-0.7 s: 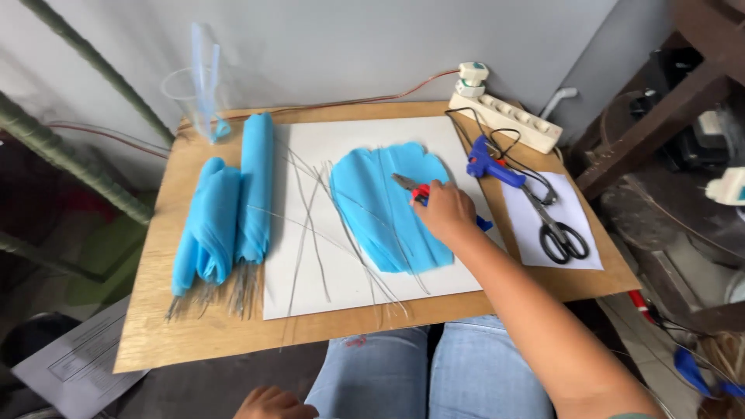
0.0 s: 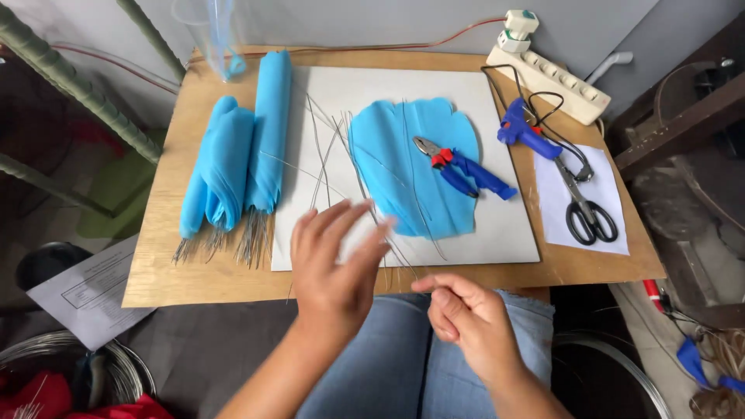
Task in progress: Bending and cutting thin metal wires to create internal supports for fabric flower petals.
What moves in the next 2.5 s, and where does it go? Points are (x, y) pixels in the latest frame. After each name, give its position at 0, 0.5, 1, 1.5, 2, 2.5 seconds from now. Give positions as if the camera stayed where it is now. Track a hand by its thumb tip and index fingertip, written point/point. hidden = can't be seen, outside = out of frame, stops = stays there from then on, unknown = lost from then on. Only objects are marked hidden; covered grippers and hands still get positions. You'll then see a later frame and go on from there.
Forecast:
thin metal wire: (410, 270) (418, 290) (413, 300) (403, 298) (406, 296) (409, 290)
left hand: (383, 248)/(380, 227) (410, 277)/(417, 275) (411, 285)/(420, 265) (392, 273)/(402, 253) (393, 263)/(406, 264) (391, 251)/(402, 233)
right hand: (434, 296)/(413, 289) (428, 326)/(410, 312) (424, 331)/(401, 321) (420, 335)/(397, 324) (423, 330)/(400, 318) (424, 325)/(401, 315)

